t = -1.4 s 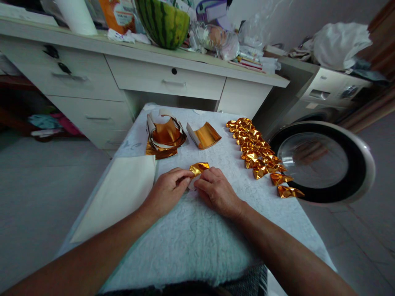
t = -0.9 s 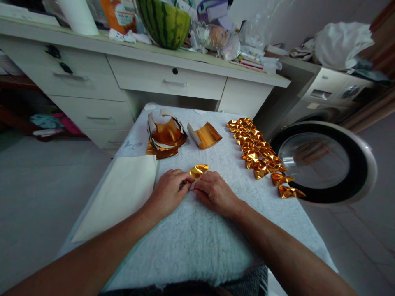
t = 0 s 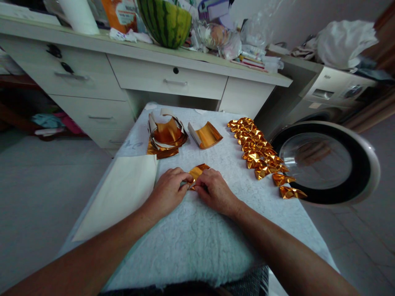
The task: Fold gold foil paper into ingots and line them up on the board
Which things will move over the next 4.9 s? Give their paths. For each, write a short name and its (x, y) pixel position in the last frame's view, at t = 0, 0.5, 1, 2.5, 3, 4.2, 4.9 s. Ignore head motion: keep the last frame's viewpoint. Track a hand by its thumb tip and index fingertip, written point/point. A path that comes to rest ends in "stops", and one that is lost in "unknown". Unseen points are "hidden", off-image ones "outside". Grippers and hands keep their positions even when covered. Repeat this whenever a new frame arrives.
right hand: (197, 187)/(198, 190) (198, 186)/(198, 190) (197, 185)/(198, 189) (197, 185)/(198, 181) (194, 186)/(198, 180) (209, 176)/(208, 164) (211, 171)/(209, 172)

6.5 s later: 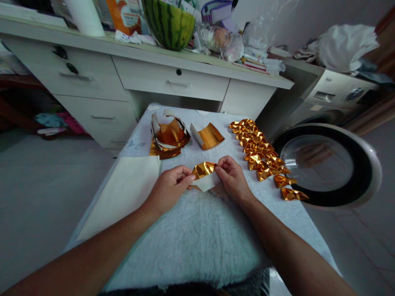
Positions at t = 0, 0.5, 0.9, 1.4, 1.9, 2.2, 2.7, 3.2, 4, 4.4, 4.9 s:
left hand: (196, 177)/(194, 179) (194, 175)/(193, 179) (192, 170)/(195, 174) (194, 174)/(192, 181) (192, 172)/(190, 180) (190, 171)/(188, 181) (194, 179)/(194, 177) (198, 190)/(200, 193) (200, 187)/(199, 190) (197, 184)/(195, 189) (196, 185)/(194, 190)
right hand: (215, 168)/(219, 169) (216, 167)/(217, 171) (215, 167)/(216, 170) (213, 170)/(214, 171) (211, 171)/(213, 172) (209, 174)/(212, 175) (211, 172)/(211, 167) (207, 177)/(208, 171) (212, 187)/(204, 188) (207, 186)/(205, 188) (207, 185)/(206, 187)

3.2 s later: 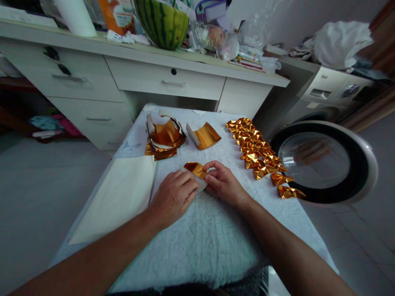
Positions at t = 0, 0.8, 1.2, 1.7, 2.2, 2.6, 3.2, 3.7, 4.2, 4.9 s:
right hand: (203, 176)/(204, 171) (209, 186)/(200, 188) (203, 186)/(201, 188) (204, 184)/(203, 187) (203, 185)/(202, 185) (203, 185)/(201, 185) (204, 186)/(202, 186) (200, 184)/(202, 185) (199, 186)/(201, 185) (200, 185)/(201, 179)

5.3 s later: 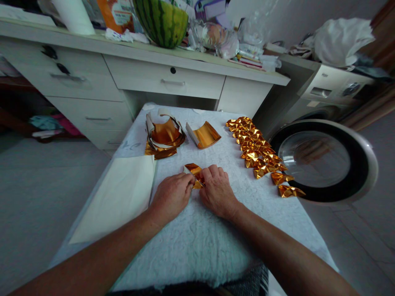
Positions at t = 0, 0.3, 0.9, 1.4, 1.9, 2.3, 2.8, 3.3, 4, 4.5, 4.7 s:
left hand: (190, 184)/(194, 186) (186, 188)/(193, 187) (189, 190)/(196, 187) (192, 189)/(198, 186) (190, 189)/(198, 187) (192, 188)/(199, 187) (193, 183)/(199, 185) (196, 184)/(198, 186) (184, 183)/(187, 171) (180, 180)/(182, 177) (183, 180)/(186, 183)
right hand: (205, 188)/(201, 180) (207, 187)/(202, 180) (204, 187)/(200, 188) (207, 186)/(200, 184) (207, 185)/(202, 185) (207, 184)/(202, 184) (205, 186)/(201, 184) (208, 183)/(204, 186) (208, 182)/(202, 184) (211, 182)/(204, 184) (212, 182)/(204, 184)

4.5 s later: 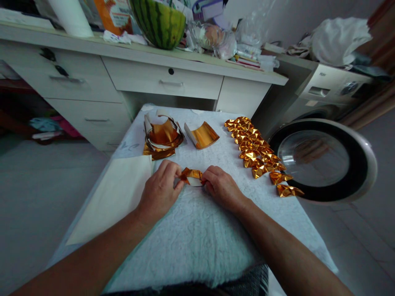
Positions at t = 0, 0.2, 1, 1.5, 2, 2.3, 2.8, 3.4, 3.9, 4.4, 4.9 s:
left hand: (178, 180)/(180, 177) (181, 181)/(184, 183) (187, 186)/(186, 190) (187, 185)/(186, 189) (190, 185)/(190, 190) (189, 183)/(185, 189) (186, 183)/(185, 181) (189, 185)/(191, 180) (190, 180)/(187, 187) (192, 182)/(189, 189) (194, 185)/(190, 193)
right hand: (209, 182)/(202, 184) (210, 182)/(203, 184) (208, 184)/(202, 185) (205, 182)/(201, 185) (204, 183)/(202, 186) (203, 182)/(203, 185) (202, 180)/(204, 182) (203, 179)/(204, 183) (204, 178)/(204, 175) (199, 183)/(203, 186) (198, 183)/(203, 189)

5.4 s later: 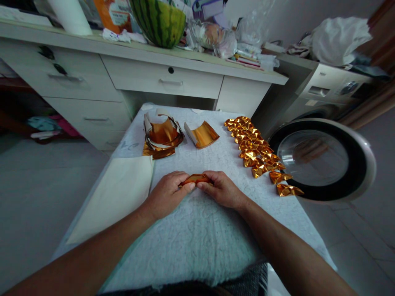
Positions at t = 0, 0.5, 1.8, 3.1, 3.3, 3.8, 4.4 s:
partly folded gold foil paper: (196, 179) (199, 178) (199, 174) (192, 172) (191, 171) (194, 171) (194, 179)
left hand: (195, 184)/(189, 193) (192, 180)/(186, 190) (189, 180)/(182, 190) (186, 177)/(188, 166) (186, 175)/(188, 165) (187, 175)/(185, 180) (187, 181)/(186, 185)
right hand: (197, 184)/(199, 189) (197, 186)/(200, 187) (213, 175)/(213, 182) (206, 181)/(210, 179) (205, 180)/(209, 176) (205, 177)/(207, 177) (206, 181)/(206, 184)

